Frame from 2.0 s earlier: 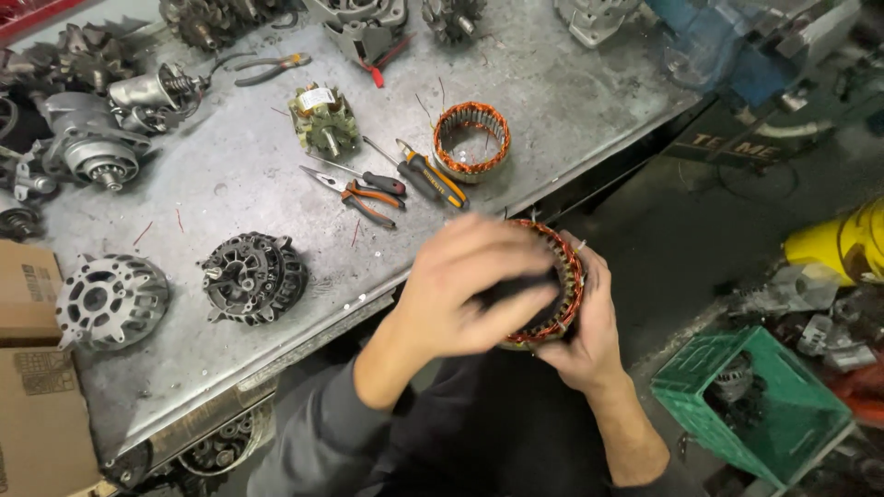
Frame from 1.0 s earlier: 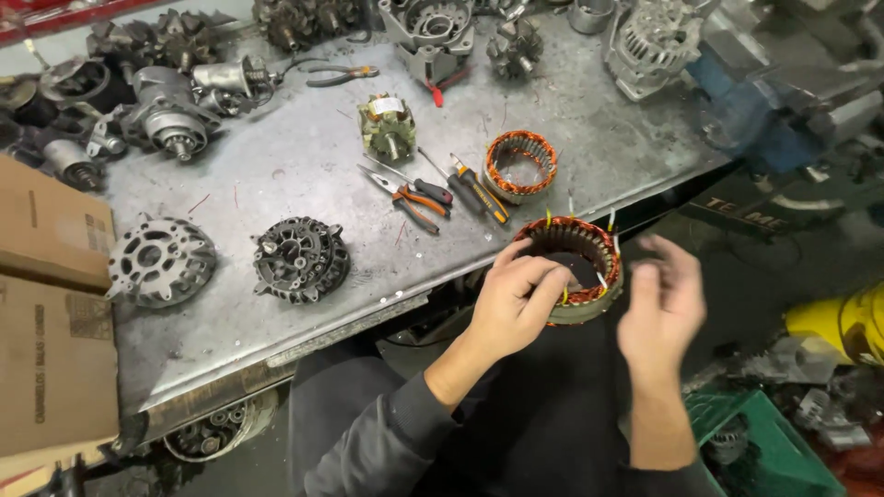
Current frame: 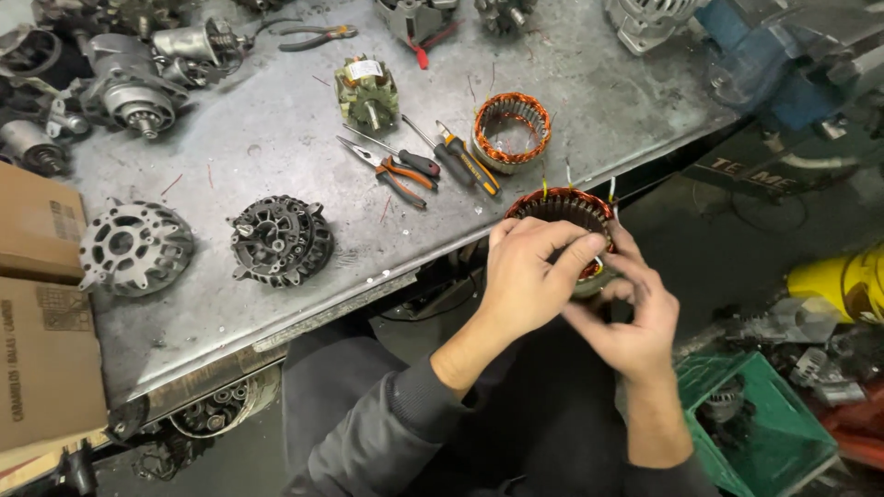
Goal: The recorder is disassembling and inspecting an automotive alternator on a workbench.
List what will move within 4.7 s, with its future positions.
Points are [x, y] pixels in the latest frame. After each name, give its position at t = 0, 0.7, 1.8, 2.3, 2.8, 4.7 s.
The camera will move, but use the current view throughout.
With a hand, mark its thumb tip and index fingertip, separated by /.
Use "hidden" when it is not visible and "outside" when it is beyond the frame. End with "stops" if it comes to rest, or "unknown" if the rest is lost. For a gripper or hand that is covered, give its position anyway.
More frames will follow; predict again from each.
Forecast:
large copper-wound stator with sleeved leads: [562, 240] [558, 237] [562, 239] [561, 242] [565, 242] [518, 270]
left hand: [598, 244]/[593, 246] [594, 247]/[591, 241] [593, 236]/[593, 222] [573, 214]/[589, 215] [605, 226]/[610, 221] [443, 304]/[480, 277]
right hand: [569, 292]/[600, 253] [600, 265]/[613, 232] [602, 273]/[596, 254] [596, 269]/[591, 254] [596, 262]/[596, 255] [578, 188]/[546, 176]

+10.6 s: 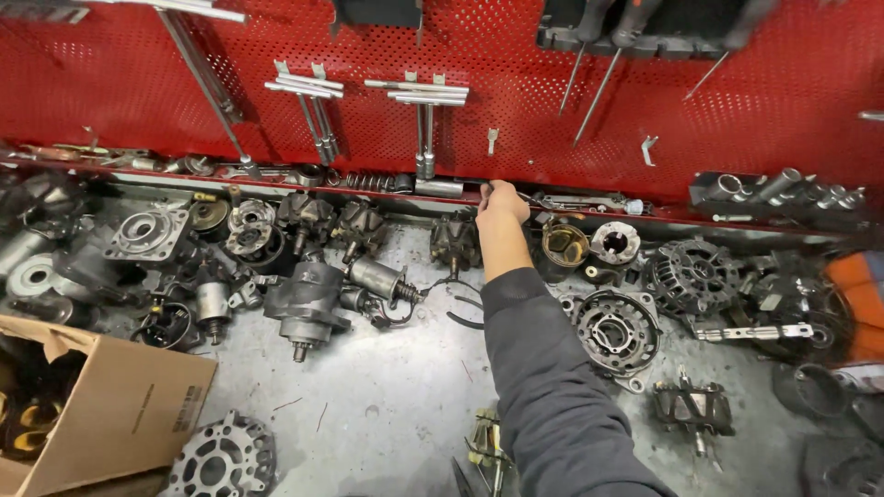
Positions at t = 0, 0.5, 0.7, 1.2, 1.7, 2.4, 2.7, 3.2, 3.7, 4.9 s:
hacksaw blade: [490, 186] [522, 189] [646, 283] outside outside outside outside outside outside outside
right hand: [497, 180]/[500, 183] [539, 185]/[533, 189] [651, 321]/[645, 321] outside outside outside outside outside outside outside

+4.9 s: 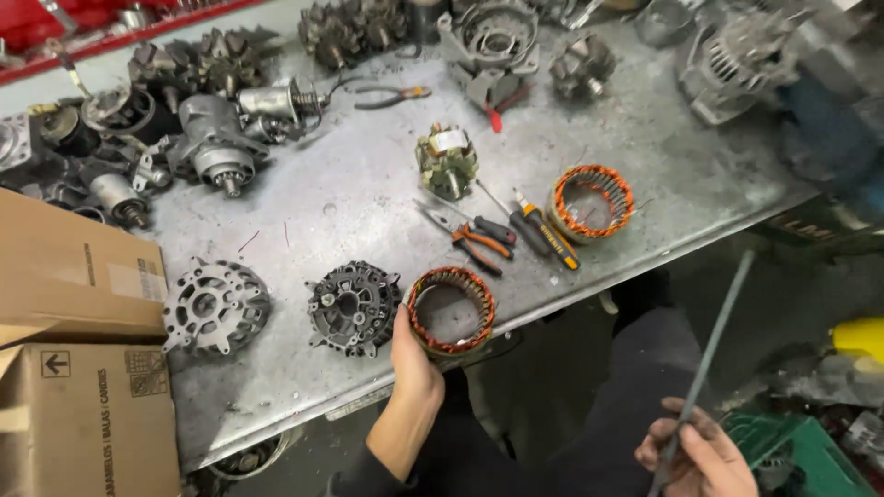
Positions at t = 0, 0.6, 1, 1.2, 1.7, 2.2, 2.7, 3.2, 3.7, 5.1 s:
large copper-wound stator with sleeved leads: [452, 312] [462, 333] stops
hacksaw blade: [700, 376] [581, 397] [500, 364] [467, 348] [470, 356] [495, 339] [516, 307] [543, 301] [548, 289] [502, 206]
yellow and black cutting pliers: [548, 232] [548, 232] [548, 232] [548, 232] [544, 227] [665, 272] [558, 340] [561, 326] [559, 317] [512, 232]
left hand: [401, 310]/[424, 295] [514, 411]/[518, 382] [506, 384]/[514, 371] [477, 373]/[485, 363] [457, 374]/[475, 377] [479, 360]/[489, 336] [505, 322]/[508, 300] [531, 320]/[528, 302] [538, 310]/[529, 287] [476, 235]/[451, 232]
right hand: [692, 433]/[671, 407] [593, 434]/[576, 411] [525, 417]/[516, 403] [547, 297]/[564, 283] [546, 242]/[572, 245] [642, 295]/[625, 273] [550, 350]/[556, 325] [554, 336]/[558, 314] [551, 328]/[557, 304] [488, 265]/[500, 250]

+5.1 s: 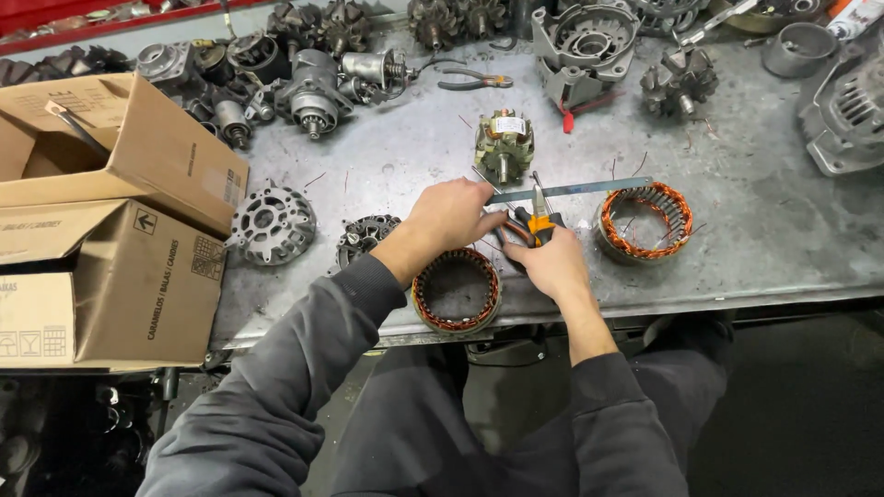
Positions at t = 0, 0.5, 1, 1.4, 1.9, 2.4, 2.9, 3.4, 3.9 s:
hacksaw blade: [536, 193] [520, 190] [512, 187] [524, 181] [534, 150] [513, 155] [529, 150] [530, 150] [541, 168]
yellow and black cutting pliers: [541, 224] [533, 225] [535, 220] [534, 218] [541, 189] [527, 184] [537, 183] [541, 184] [556, 221]
left hand: [500, 213]/[479, 207] [487, 206]/[468, 206] [492, 202]/[474, 203] [515, 214]/[488, 180] [574, 218]/[533, 216] [538, 193]/[517, 201] [560, 200]/[524, 207] [553, 194]/[525, 206] [512, 185]/[485, 182]
right hand: [508, 248]/[527, 240] [514, 241]/[516, 229] [510, 251]/[523, 236] [501, 251]/[522, 234] [518, 219]/[515, 214] [504, 220]/[504, 224] [523, 201]/[516, 214] [526, 204]/[520, 218] [542, 249]/[542, 234]

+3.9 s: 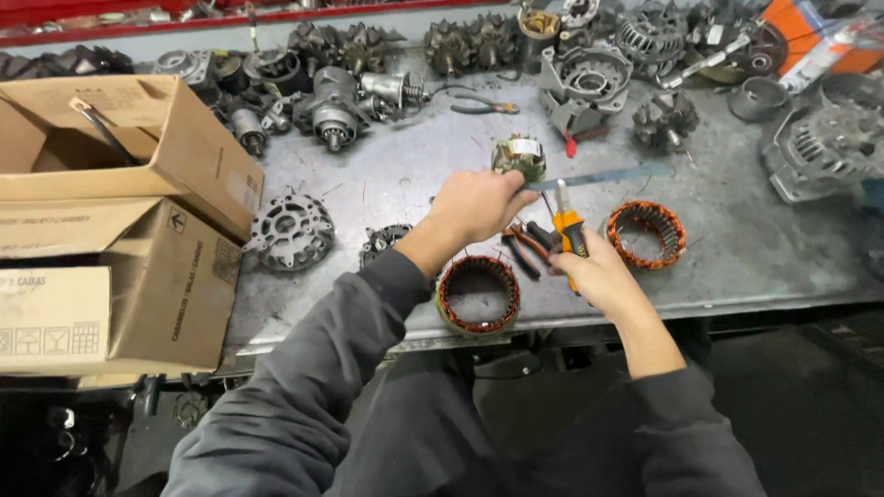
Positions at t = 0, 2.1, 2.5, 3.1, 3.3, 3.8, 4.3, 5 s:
large copper-wound stator with sleeved leads: [478, 295] [478, 295] [478, 295] [530, 347] [731, 480] outside outside [827, 477]
hacksaw blade: [564, 182] outside [882, 445] outside outside outside outside outside
yellow and black cutting pliers: [569, 231] [609, 284] stops
right hand: [556, 256]/[555, 243] outside outside outside outside outside outside outside

